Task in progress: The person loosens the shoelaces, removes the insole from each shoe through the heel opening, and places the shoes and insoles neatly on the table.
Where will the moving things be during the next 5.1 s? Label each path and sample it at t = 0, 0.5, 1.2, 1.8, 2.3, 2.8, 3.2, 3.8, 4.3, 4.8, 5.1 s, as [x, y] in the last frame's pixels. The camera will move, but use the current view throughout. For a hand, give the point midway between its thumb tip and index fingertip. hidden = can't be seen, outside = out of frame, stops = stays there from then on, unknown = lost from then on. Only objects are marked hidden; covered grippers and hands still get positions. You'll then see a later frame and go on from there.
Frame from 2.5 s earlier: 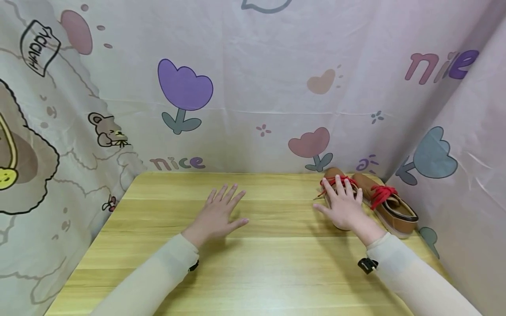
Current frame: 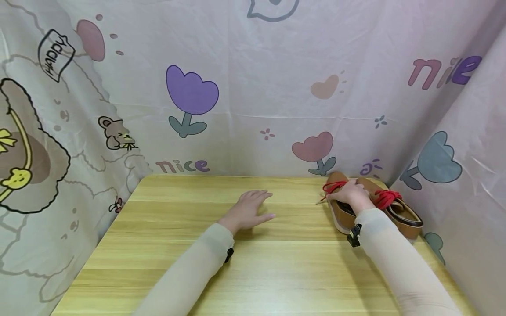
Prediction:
brown leather shoe: [342, 205] [341, 205] [335, 208] [326, 214] [313, 219] [309, 224] [305, 225] [300, 226] [292, 229] [285, 229] [278, 229]
red shoelace: [333, 187] [332, 188] [325, 193] [315, 201] [305, 207] [301, 213] [298, 214] [295, 217] [288, 219] [281, 220] [274, 222]
left hand: [268, 206] [274, 202] [279, 196] [284, 195] [287, 196] [292, 207] [287, 212] [281, 212] [271, 215] [261, 218] [253, 221]
right hand: [338, 190] [337, 195] [333, 200] [322, 207] [312, 213] [306, 219] [303, 219] [300, 223] [291, 224] [282, 225] [275, 227]

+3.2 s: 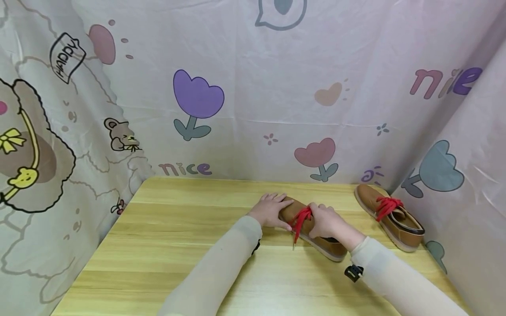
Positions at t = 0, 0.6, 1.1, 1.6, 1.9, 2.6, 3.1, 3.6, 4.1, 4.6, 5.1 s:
brown leather shoe: [311, 228] [306, 230] [297, 231] [289, 231] [283, 232] [269, 237] [271, 236] [268, 236] [263, 235] stops
red shoelace: [301, 219] [298, 221] [291, 223] [284, 224] [276, 226] [265, 230] [266, 227] [264, 227] [259, 227] stops
left hand: [289, 216] [283, 216] [273, 219] [263, 222] [255, 225] [240, 231] [242, 231] [239, 232] [233, 232] stops
right hand: [305, 224] [302, 227] [293, 229] [284, 230] [277, 232] [263, 237] [277, 230] [277, 231] [272, 230] [277, 232] [273, 218]

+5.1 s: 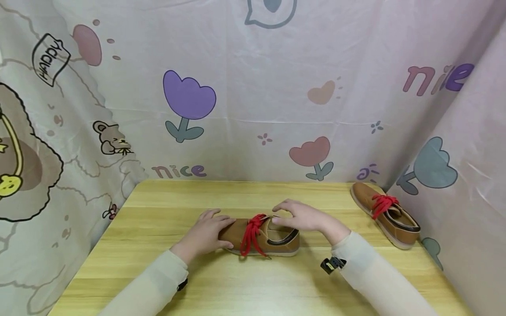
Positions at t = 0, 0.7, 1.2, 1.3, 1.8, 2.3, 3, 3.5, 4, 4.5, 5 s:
right hand: [268, 219] [246, 213] [245, 222] [245, 223] [249, 223] [254, 201] [275, 187] [254, 202] [247, 219] [253, 207] [266, 183]

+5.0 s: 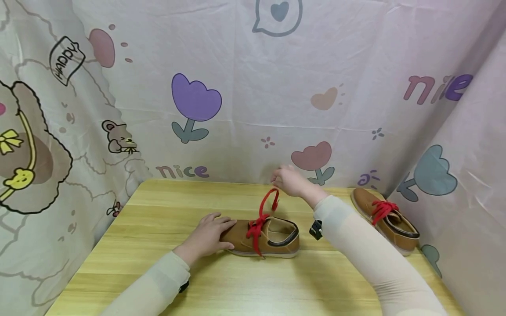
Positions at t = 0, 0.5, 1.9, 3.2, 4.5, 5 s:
right hand: [268, 185] [265, 195] [249, 233] [266, 198] [277, 189] [267, 202]

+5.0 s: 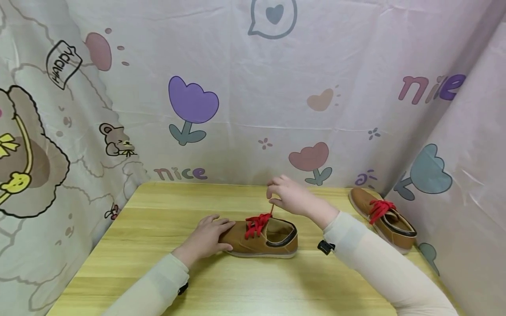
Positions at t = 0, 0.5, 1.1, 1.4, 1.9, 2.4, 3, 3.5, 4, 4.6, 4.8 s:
right hand: [265, 202] [261, 218] [262, 218] [264, 206] [269, 186] [274, 173] [281, 169] [269, 190] [258, 212] [255, 228] [254, 231]

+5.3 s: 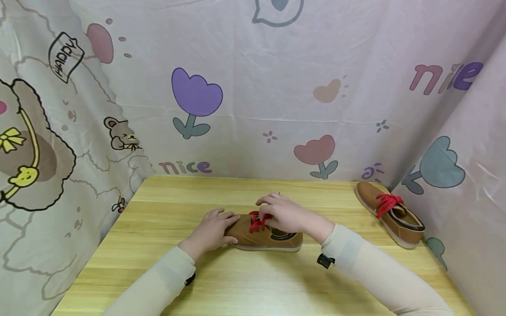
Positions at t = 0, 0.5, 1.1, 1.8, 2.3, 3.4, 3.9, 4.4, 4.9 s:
red shoelace: [260, 220] [266, 210] [271, 204] [264, 217] [264, 217] [264, 217] [264, 218] [264, 217] [272, 210]
right hand: [258, 224] [266, 188] [288, 160] [304, 176] [289, 186] [286, 208] [287, 210] [283, 214] [297, 189]

